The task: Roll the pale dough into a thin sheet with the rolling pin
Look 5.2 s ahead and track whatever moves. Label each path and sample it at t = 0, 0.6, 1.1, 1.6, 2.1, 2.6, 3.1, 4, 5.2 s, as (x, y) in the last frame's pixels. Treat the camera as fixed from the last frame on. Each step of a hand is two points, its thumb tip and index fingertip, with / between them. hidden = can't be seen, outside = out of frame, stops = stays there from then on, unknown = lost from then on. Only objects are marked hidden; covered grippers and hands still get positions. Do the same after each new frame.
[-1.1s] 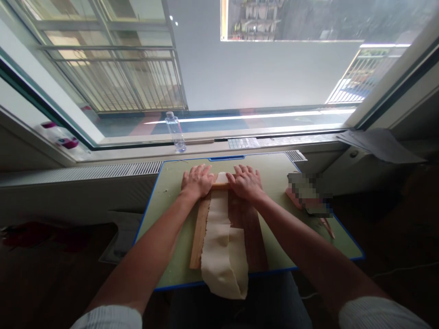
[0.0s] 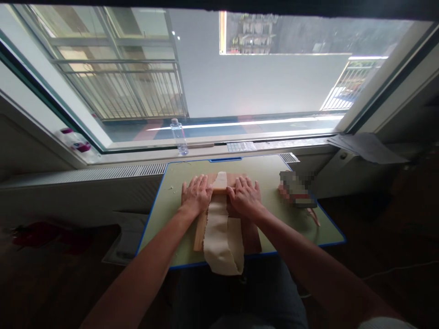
wooden rolling pin: (220, 191) (222, 181) (221, 183) (223, 192) (221, 184) (221, 183) (220, 189) (221, 181) (222, 179)
left hand: (211, 185)/(209, 175) (214, 169)/(211, 161) (214, 170)/(211, 163) (212, 188)/(210, 181) (214, 170)/(211, 163) (214, 166)/(212, 161) (211, 179)/(210, 172) (215, 167)/(213, 163) (215, 163)/(212, 159)
right hand: (228, 186)/(235, 179) (227, 169)/(234, 164) (228, 171)/(235, 165) (229, 187)/(233, 181) (224, 169)/(231, 163) (225, 167)/(233, 163) (226, 181)/(233, 173) (227, 170)/(233, 165) (223, 164)/(232, 162)

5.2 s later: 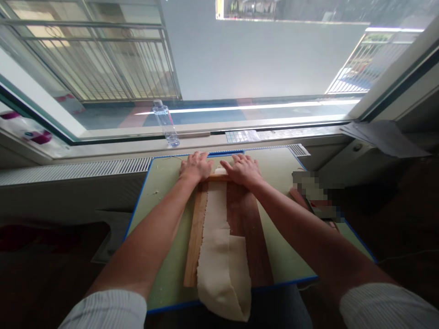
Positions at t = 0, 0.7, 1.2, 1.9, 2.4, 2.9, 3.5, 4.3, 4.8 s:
wooden rolling pin: (219, 178) (220, 189) (220, 183) (220, 183) (226, 188) (239, 160) stops
long strip of pale dough: (218, 243) (218, 243) (218, 243) (218, 243) (218, 243) (220, 236) (223, 227) stops
left hand: (211, 159)/(208, 153) (209, 179)/(206, 168) (211, 169)/(209, 162) (213, 170)/(209, 164) (199, 187)/(194, 174) unknown
right hand: (221, 161)/(232, 157) (226, 182)/(236, 172) (224, 172)/(234, 165) (223, 177)/(230, 170) (238, 194)/(239, 189) (242, 172)/(244, 177) (240, 174)/(243, 175) (240, 179)/(242, 176) (242, 181)/(245, 179)

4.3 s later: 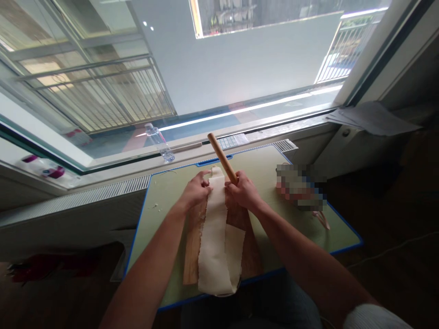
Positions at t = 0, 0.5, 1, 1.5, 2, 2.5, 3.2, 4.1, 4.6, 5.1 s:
wooden rolling pin: (226, 164) (225, 165) (216, 179) (220, 182) (221, 186) (216, 193) (215, 195) (214, 192) (215, 200) (220, 190)
left hand: (214, 187)/(211, 172) (211, 191)/(217, 188) (204, 192)/(206, 193) (213, 200)/(215, 199) (220, 226)/(217, 212) (218, 231)/(217, 224) (201, 184)/(201, 181) (203, 179)/(202, 175) (205, 200)/(203, 192) (214, 211)/(216, 206)
right hand: (228, 182)/(231, 178) (230, 183)/(233, 181) (233, 188)/(231, 185) (235, 187)/(233, 182) (236, 191)/(233, 187) (234, 198)/(231, 192) (218, 185)/(224, 176) (220, 181)/(227, 172) (227, 202)/(228, 196) (233, 198)/(235, 194)

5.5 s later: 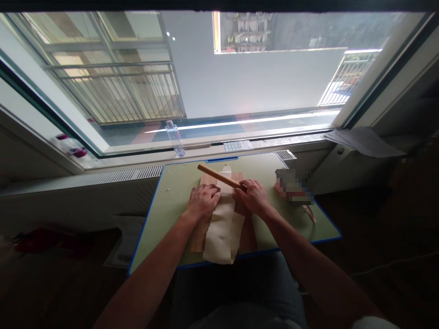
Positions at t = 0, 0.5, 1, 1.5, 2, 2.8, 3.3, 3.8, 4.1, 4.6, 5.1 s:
wooden rolling pin: (226, 180) (222, 189) (220, 194) (221, 188) (221, 194) (223, 182) (224, 181) (222, 189) (223, 194) (227, 197) (227, 193)
left hand: (219, 193)/(222, 191) (198, 181)/(201, 180) (211, 180)/(210, 175) (211, 171)/(209, 168) (209, 181)/(207, 176) (216, 165)/(213, 162) (216, 163)/(213, 162) (213, 176)/(210, 172) (213, 192)/(211, 185) (220, 197)/(218, 193) (217, 180)/(218, 175)
right hand: (237, 189)/(238, 186) (235, 195)/(235, 190) (226, 181)/(231, 173) (225, 171)/(232, 166) (232, 185)/(235, 178) (228, 168)/(236, 164) (229, 165)/(236, 162) (227, 180)/(235, 172) (229, 195)/(230, 190) (238, 201)/(239, 198) (236, 184)/(240, 177)

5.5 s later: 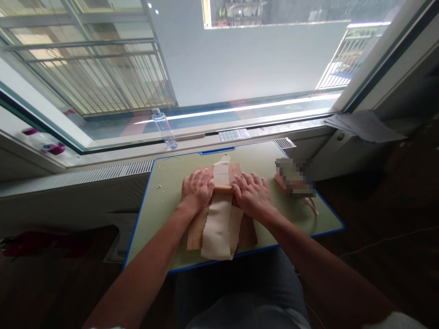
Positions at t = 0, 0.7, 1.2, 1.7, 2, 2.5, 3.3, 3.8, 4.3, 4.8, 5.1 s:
wooden rolling pin: (224, 190) (224, 193) (225, 188) (224, 197) (224, 195) (224, 183) (223, 187) (223, 181) (223, 174) (223, 181) (222, 182)
left hand: (212, 181)/(213, 174) (213, 180)/(215, 168) (217, 169)/(216, 160) (214, 186)/(214, 175) (213, 183)/(212, 172) (216, 164)/(213, 158) (212, 171)/(211, 166) (213, 168)/(211, 160) (213, 156)/(210, 152) (214, 164)/(211, 160) (213, 174)/(211, 165)
right hand: (234, 186)/(235, 178) (231, 182)/(235, 171) (233, 172)/(237, 162) (231, 189)/(236, 176) (229, 185)/(236, 173) (227, 164)/(236, 158) (224, 178)/(232, 167) (222, 171)/(230, 164) (221, 158)/(230, 153) (223, 169)/(232, 163) (225, 173)/(233, 165)

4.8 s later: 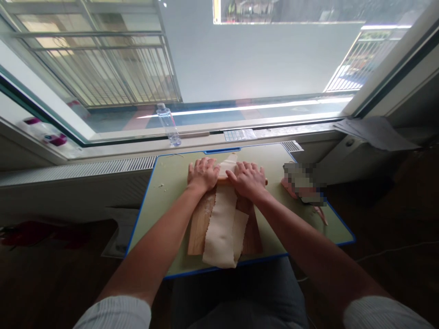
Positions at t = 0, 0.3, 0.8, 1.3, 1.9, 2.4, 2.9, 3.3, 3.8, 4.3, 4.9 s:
wooden rolling pin: (228, 182) (227, 183) (229, 176) (230, 170) (229, 179) (227, 191) (228, 182) (227, 192) (227, 195) (238, 179) (240, 188)
left hand: (219, 165)/(216, 159) (218, 175)/(216, 165) (219, 162)/(217, 157) (222, 152)/(219, 148) (220, 168)/(218, 160) (217, 194)/(214, 182) (218, 176)/(219, 167) (215, 197)/(215, 184) (211, 198)/(215, 186) (212, 205)/(211, 201) (223, 201)/(216, 189)
right hand: (229, 170)/(238, 164) (230, 174)/(239, 167) (230, 165)/(238, 161) (231, 152)/(240, 151) (233, 171)/(240, 162) (233, 197)/(238, 182) (230, 180)/(236, 168) (231, 203)/(234, 186) (232, 201)/(235, 184) (241, 189)/(246, 191) (236, 190)/(242, 197)

